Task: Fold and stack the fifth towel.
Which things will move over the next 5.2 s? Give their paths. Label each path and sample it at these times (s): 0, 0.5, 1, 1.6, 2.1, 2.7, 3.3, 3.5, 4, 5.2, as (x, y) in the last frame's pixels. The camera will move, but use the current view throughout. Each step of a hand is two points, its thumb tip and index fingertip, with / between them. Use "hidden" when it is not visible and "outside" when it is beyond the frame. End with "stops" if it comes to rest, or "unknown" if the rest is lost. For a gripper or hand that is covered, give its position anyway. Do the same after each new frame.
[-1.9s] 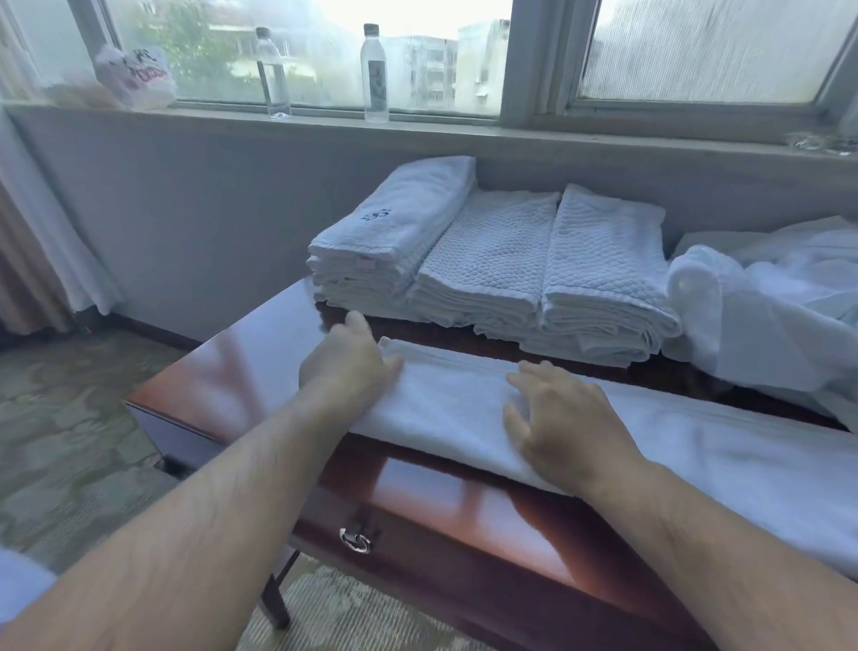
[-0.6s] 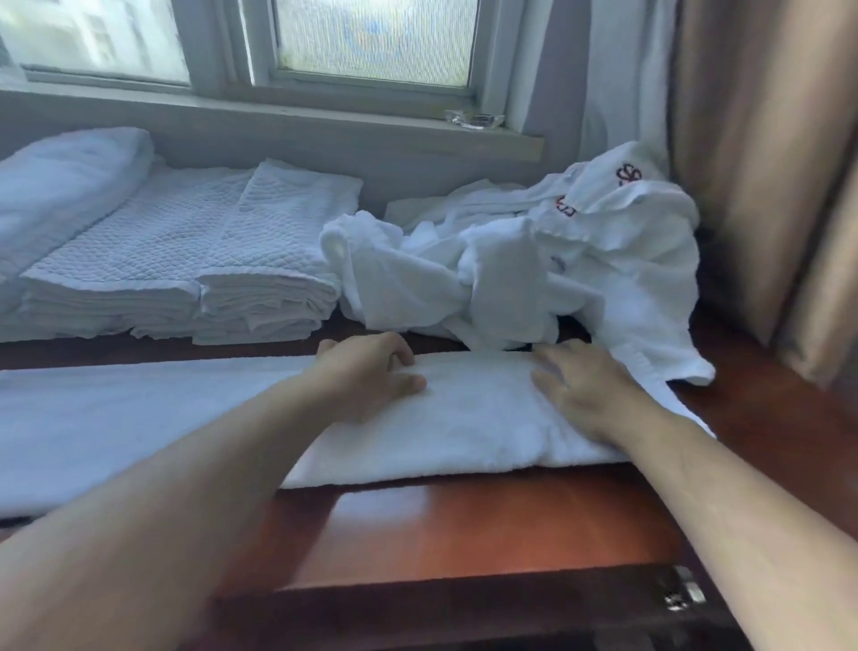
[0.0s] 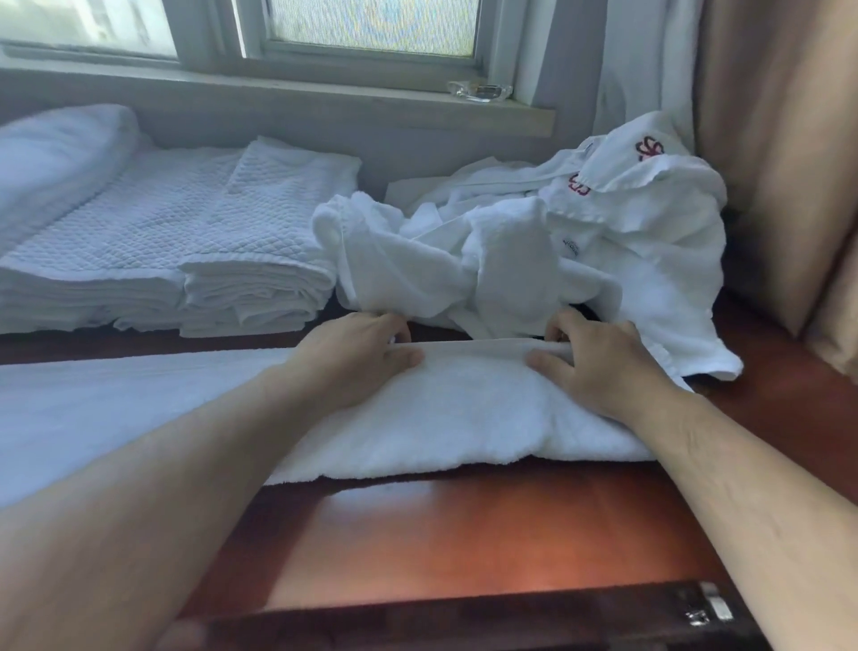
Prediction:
white towel with red flower emblem: (221, 380) (269, 404) (265, 403) (244, 415) (248, 420) (353, 449) (195, 374) (70, 396) (92, 384) (179, 431)
left hand: (421, 350)/(403, 345) (520, 386)/(531, 368) (517, 419)/(529, 366) (514, 434)/(523, 378) (510, 437)/(523, 382) (356, 261)/(411, 340) (31, 370)/(52, 375) outside outside (110, 420)/(123, 361)
right hand: (530, 348)/(555, 347) (584, 339)/(617, 351) (586, 374)/(583, 352) (731, 412)/(751, 405) (640, 397)/(637, 387) (458, 375)/(445, 374) (156, 430)/(158, 424) (25, 436)/(54, 430) outside/(14, 474) (268, 378)/(327, 334)

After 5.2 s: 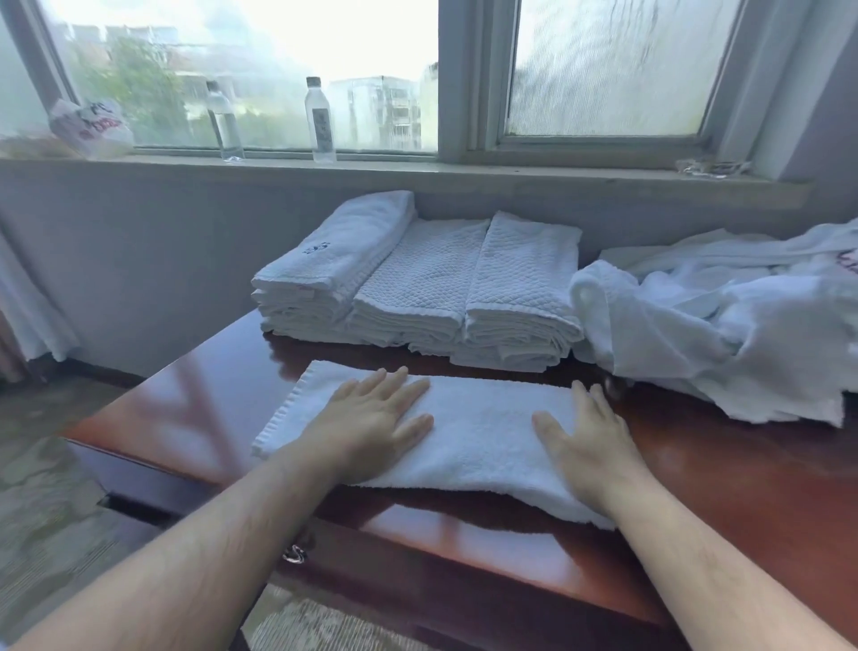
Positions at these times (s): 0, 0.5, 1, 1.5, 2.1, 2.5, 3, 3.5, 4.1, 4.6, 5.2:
white towel with red flower emblem: (463, 436) (468, 445) (479, 444) (497, 409) (463, 323) (439, 264) (427, 255) (437, 265) (441, 262) (445, 260) (447, 248)
left hand: (426, 416)/(425, 375) (437, 426)/(434, 384) (448, 426)/(442, 391) (444, 415)/(428, 373) (425, 354)/(414, 357) (400, 258)/(395, 269) (386, 236)/(377, 243) (395, 253)/(390, 231) (436, 266)/(423, 248) (441, 268)/(434, 246) (448, 274)/(438, 255)
right hand: (539, 408)/(577, 380) (596, 426)/(559, 443) (556, 407)/(555, 415) (533, 382)/(534, 371) (507, 244)/(507, 234) (474, 183)/(471, 178) (455, 202)/(450, 215) (472, 215)/(481, 212) (463, 230)/(465, 227) (468, 236)/(466, 240) (478, 261)/(482, 272)

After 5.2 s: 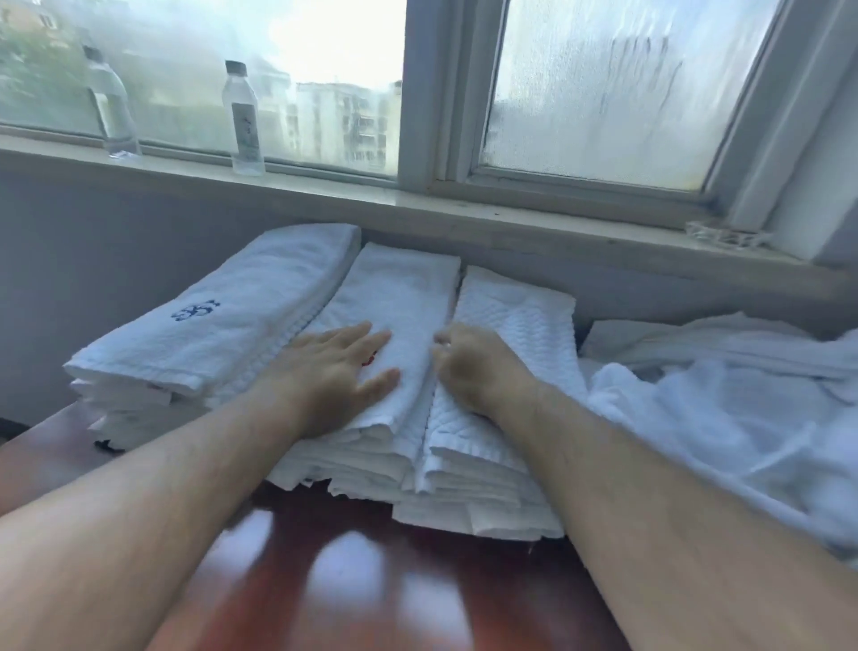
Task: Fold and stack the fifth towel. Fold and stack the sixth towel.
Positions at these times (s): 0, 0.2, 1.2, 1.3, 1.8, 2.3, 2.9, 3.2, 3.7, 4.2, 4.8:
white towel with red flower emblem: (399, 319) (377, 322) stops
white towel with dark blue emblem: (677, 423) (677, 423) (677, 448) (675, 441) (665, 447) (676, 544) (649, 628) (633, 611) (650, 617) (640, 605) (691, 646)
left hand: (398, 368)/(386, 326) (416, 381)/(403, 355) (827, 555)/(743, 461) (773, 522)/(735, 476) (711, 532)/(743, 489) (739, 550)/(717, 595) outside (707, 496)/(740, 562) (691, 572)/(722, 574) (653, 544)/(688, 587) (720, 623)/(763, 555)
right hand: (444, 344)/(448, 363) (522, 388)/(511, 382) outside outside outside/(838, 559) outside/(745, 511) outside/(729, 497) (788, 566)/(726, 528) (852, 510)/(731, 516) (830, 529)/(744, 487) (825, 535)/(764, 528)

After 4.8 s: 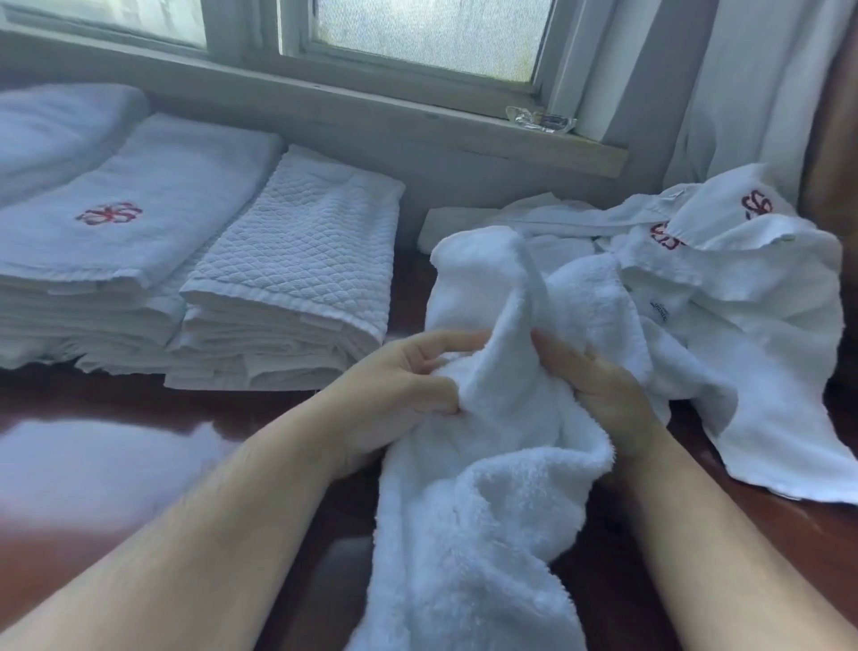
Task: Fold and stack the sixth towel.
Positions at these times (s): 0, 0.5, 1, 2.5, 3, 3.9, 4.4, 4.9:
white towel with dark blue emblem: (483, 463) (525, 458) (483, 450) (530, 542) (415, 625) (440, 432) (443, 537) (477, 460)
left hand: (460, 411)/(500, 354) (485, 395)/(498, 381) (444, 364)/(442, 279) (488, 560)/(489, 520) (526, 279)/(506, 266) (367, 221)/(335, 251) (414, 521)/(407, 495) (357, 176)/(400, 214)
right hand: (536, 322)/(500, 330) (672, 296)/(661, 291) (522, 341)/(521, 346) (635, 305)/(629, 295) (488, 555)/(447, 493) (828, 326)/(648, 302) (498, 415)/(474, 396) (529, 497)/(540, 519)

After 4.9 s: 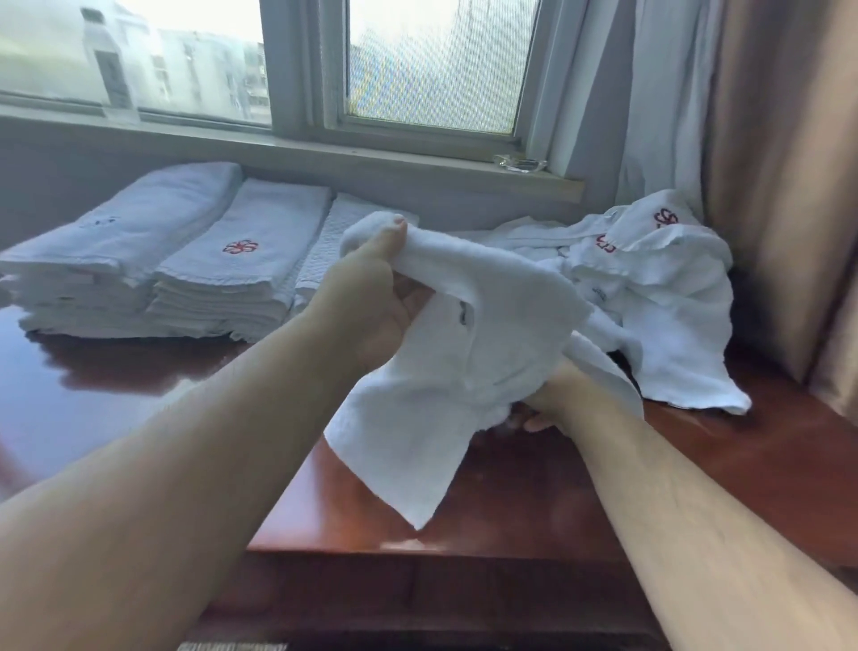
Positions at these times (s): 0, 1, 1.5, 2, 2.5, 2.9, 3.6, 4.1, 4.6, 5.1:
white towel with dark blue emblem: (463, 356) (529, 413) (535, 450) (512, 450) (493, 399) (452, 429) (438, 430) (444, 401) (430, 393) (430, 384)
left hand: (403, 224)/(420, 238) (476, 369)/(459, 374) (497, 406)/(491, 372) (497, 386)/(479, 333) (407, 301)/(447, 329) (367, 435)/(381, 421) (342, 417)/(340, 425) (357, 357)/(353, 310) (337, 410)/(346, 408) (378, 376)/(383, 396)
right hand: (498, 392)/(500, 394) (592, 307)/(569, 311) (585, 319)/(564, 367) (494, 409)/(504, 384) (497, 351)/(492, 359) (470, 398)/(506, 397) (480, 356)/(507, 366) (514, 341)/(511, 302) (462, 361)/(458, 349) (476, 355)/(489, 380)

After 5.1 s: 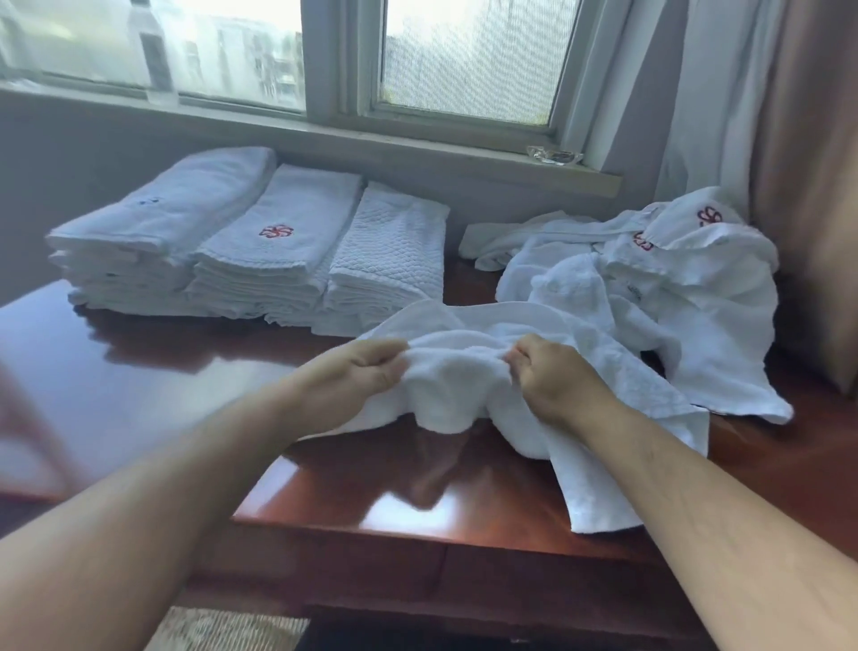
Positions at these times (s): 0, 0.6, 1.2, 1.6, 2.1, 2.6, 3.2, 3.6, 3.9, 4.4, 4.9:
white towel with dark blue emblem: (463, 376) (455, 402) (459, 401) (437, 413) (438, 406) (438, 432) (416, 422) (462, 442) (452, 446) (444, 470) (453, 469)
left hand: (414, 364)/(416, 384) (422, 401)/(436, 398) (418, 434)/(408, 436) (390, 383)/(351, 380) (378, 407)/(358, 391) (427, 420)/(433, 391) (414, 360)/(417, 355) (469, 488)/(484, 415) (507, 430)/(480, 387) (513, 519)/(513, 427) (475, 404)/(457, 389)
right hand: (509, 349)/(522, 374) (463, 359)/(477, 390) (509, 402)/(473, 369) (506, 383)/(473, 375) (481, 366)/(486, 367) (460, 391)/(473, 381) (461, 394)/(479, 420) (605, 380)/(595, 339) (556, 405)/(586, 403) (590, 414)/(582, 392) (602, 369)/(603, 403)

